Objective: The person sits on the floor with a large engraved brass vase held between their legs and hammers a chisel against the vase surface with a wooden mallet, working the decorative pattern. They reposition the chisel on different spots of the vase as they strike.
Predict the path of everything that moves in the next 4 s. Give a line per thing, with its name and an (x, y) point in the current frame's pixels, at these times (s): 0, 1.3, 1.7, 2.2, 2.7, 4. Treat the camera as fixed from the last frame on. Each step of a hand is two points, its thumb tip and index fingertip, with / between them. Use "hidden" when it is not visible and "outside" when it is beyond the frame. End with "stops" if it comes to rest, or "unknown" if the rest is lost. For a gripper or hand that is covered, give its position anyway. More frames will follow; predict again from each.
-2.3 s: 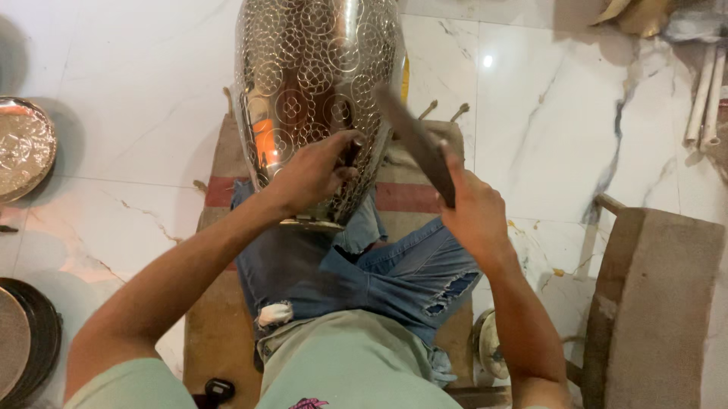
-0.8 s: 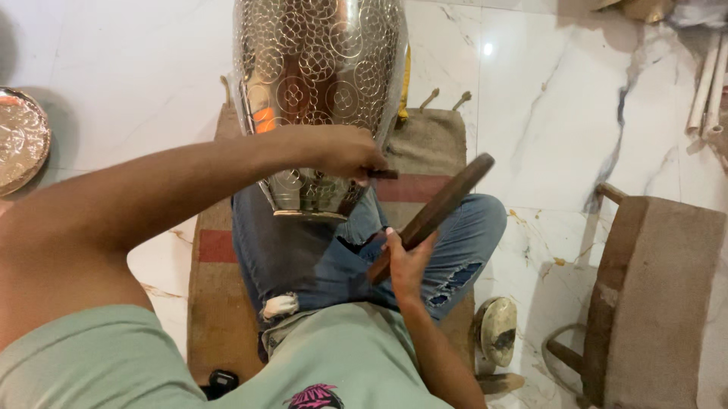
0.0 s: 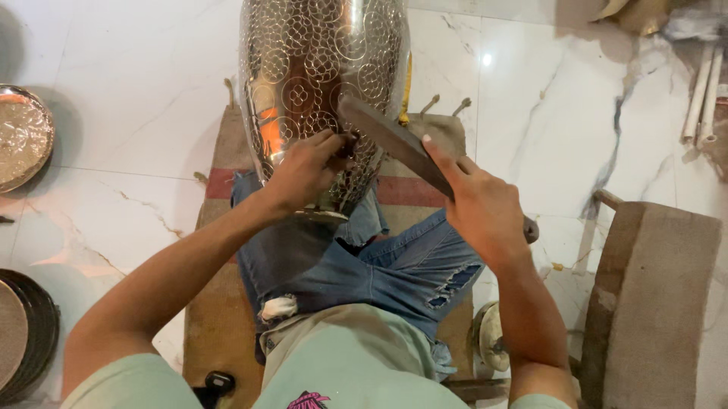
flat wooden mallet: (430, 165) (403, 226) (425, 232) (427, 203) (437, 124) (367, 166)
small metal chisel: (345, 145) (379, 202) (383, 201) (387, 176) (352, 150) (300, 196)
left hand: (348, 163)/(347, 143) (357, 205)/(374, 204) (362, 204)/(375, 202) (370, 188)/(387, 176) (354, 167)/(359, 141) (315, 179)/(298, 179)
right hand: (449, 195)/(433, 142) (374, 233)/(408, 220) (385, 228)/(416, 217) (393, 223)/(421, 209) (440, 171)/(480, 119) (392, 183)/(343, 141)

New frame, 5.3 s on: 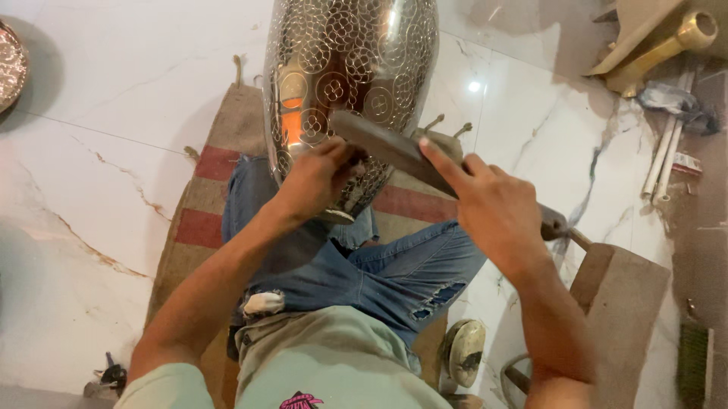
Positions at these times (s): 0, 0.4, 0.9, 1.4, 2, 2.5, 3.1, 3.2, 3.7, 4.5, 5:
flat wooden mallet: (438, 170) (416, 202) (453, 192) (374, 124) (399, 155) (329, 155) (433, 163) (454, 134) (439, 224) (447, 139) (422, 159)
small metal chisel: (350, 156) (383, 167) (380, 167) (331, 162) (313, 170) (312, 184) (358, 149) (362, 153) (385, 178) (356, 152) (321, 173)
left hand: (359, 167)/(362, 153) (372, 182)/(396, 165) (369, 183)/(391, 162) (341, 170)/(338, 151) (331, 166)/(315, 161) (325, 164)/(316, 154) (359, 167)/(363, 143) (362, 170)/(372, 143) (367, 189)/(395, 176) (352, 167)/(369, 140) (334, 169)/(325, 155)
right hand: (452, 183)/(446, 125) (412, 238)/(438, 194) (421, 222)/(463, 195) (417, 174)/(389, 111) (406, 178)/(363, 121) (383, 196)/(317, 132) (444, 189)/(441, 126) (443, 189)/(459, 136) (402, 241)/(450, 216) (447, 196)/(454, 139) (399, 180)/(352, 122)

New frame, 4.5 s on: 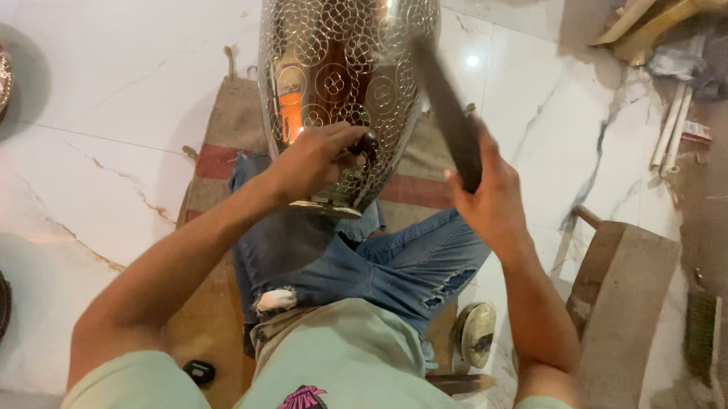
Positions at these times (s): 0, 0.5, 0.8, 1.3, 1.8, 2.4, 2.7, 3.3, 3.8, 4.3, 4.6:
flat wooden mallet: (453, 125) (429, 150) (351, 152) (350, 105) (447, 122) (482, 170) (423, 199) (443, 205) (451, 146) (391, 96) (419, 125)
small metal chisel: (359, 144) (324, 168) (316, 182) (309, 157) (341, 133) (385, 150) (392, 156) (392, 171) (359, 136) (332, 142) (316, 151)
left hand: (356, 160)/(371, 130) (337, 162)/(327, 149) (333, 170)/(320, 161) (330, 150)/(311, 143) (349, 147)/(345, 124) (374, 168)/(391, 149) (375, 173)/(400, 158) (373, 183)/(400, 170) (361, 155)/(363, 131) (343, 154)/(335, 129) (335, 147)/(322, 128)
right hand: (454, 184)/(460, 126) (406, 173)/(355, 117) (385, 187)/(332, 132) (413, 134)/(357, 82) (460, 131)/(407, 78) (436, 209)/(472, 167) (416, 234)/(446, 192) (414, 227)/(450, 207) (467, 163)/(459, 99) (448, 154)/(396, 85) (453, 145)/(409, 85)

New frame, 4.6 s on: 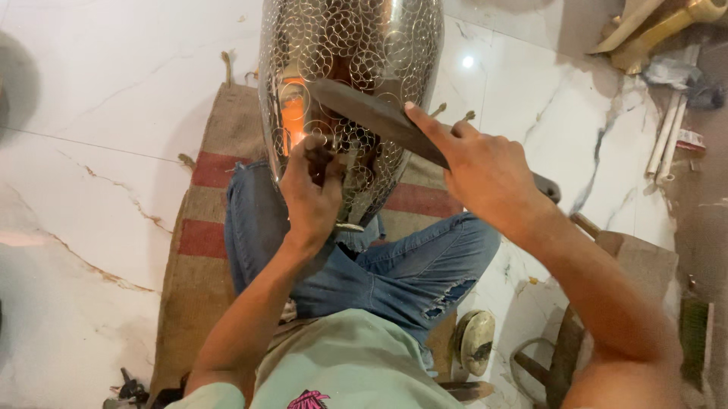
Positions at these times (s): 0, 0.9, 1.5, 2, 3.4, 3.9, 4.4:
flat wooden mallet: (423, 139) (454, 143) (437, 225) (471, 212) (404, 100) (472, 102) (448, 246)
small metal chisel: (317, 162) (369, 144) (394, 166) (394, 174) (319, 152) (370, 145) (390, 200)
left hand: (337, 159)/(324, 139) (368, 161)/(378, 135) (383, 182)/(408, 165) (374, 185)/(397, 174) (339, 153)/(325, 141) (364, 161)/(380, 134) (370, 209)/(385, 203)
right hand: (456, 159)/(413, 99) (453, 164)/(464, 105) (398, 250)/(436, 221) (423, 222)/(462, 204) (424, 138)/(382, 74) (453, 170)/(457, 119) (407, 242)/(442, 236)

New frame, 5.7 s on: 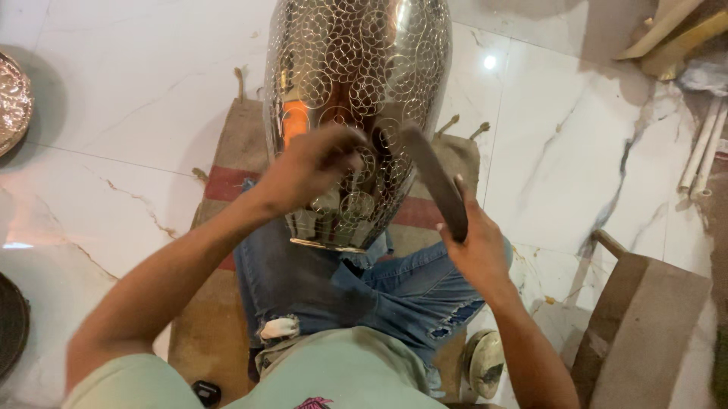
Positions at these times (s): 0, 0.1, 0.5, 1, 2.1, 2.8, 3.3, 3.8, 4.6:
flat wooden mallet: (440, 191) (454, 195) (416, 280) (416, 280) (417, 137) (461, 142) (447, 231) (410, 239) (486, 186)
small metal chisel: (355, 142) (213, 98) (210, 157) (207, 208) (309, 171) (360, 153) (393, 193) (403, 195) (394, 168)
left hand: (348, 162)/(358, 144) (240, 111)/(233, 104) (236, 198)/(238, 194) (219, 183)/(228, 181) (332, 168)/(315, 161) (365, 174)/(368, 157) (374, 206)/(392, 194) (385, 204)/(408, 196) (382, 185)/(403, 165)
right hand: (443, 229)/(466, 182) (444, 238)/(471, 194) (499, 227)/(499, 218) (475, 251)/(509, 254) (401, 149)/(351, 105) (452, 178)/(455, 113) (413, 253)/(451, 234) (396, 259)/(432, 230) (445, 219)/(485, 181)

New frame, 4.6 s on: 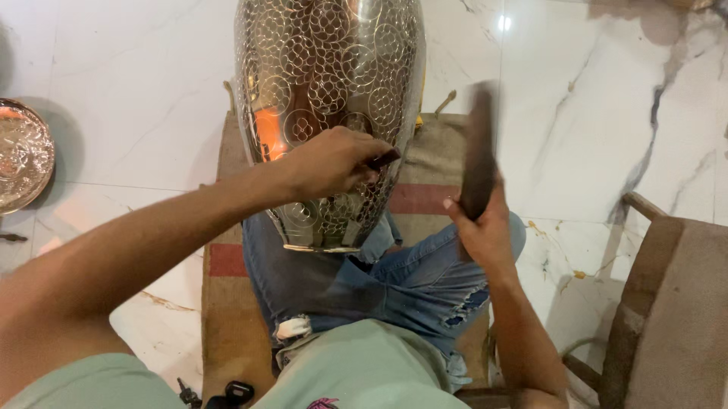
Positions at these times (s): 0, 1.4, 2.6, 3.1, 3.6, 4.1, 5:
flat wooden mallet: (479, 165) (474, 127) (446, 235) (474, 158) (450, 154) (435, 123) (456, 235)
small metal chisel: (383, 159) (374, 156) (402, 194) (385, 158) (318, 172) (340, 153) (393, 194)
left hand: (374, 178)/(392, 154) (373, 175)/(387, 147) (381, 204)/(385, 193) (379, 174)/(387, 156) (340, 173)/(319, 159) (348, 170)/(344, 147) (377, 211)/(387, 201)
right hand: (448, 204)/(485, 158) (458, 180)/(484, 122) (418, 242)/(450, 223) (449, 203)/(486, 154) (464, 165)/(416, 119) (458, 136)/(411, 93) (417, 243)/(442, 229)

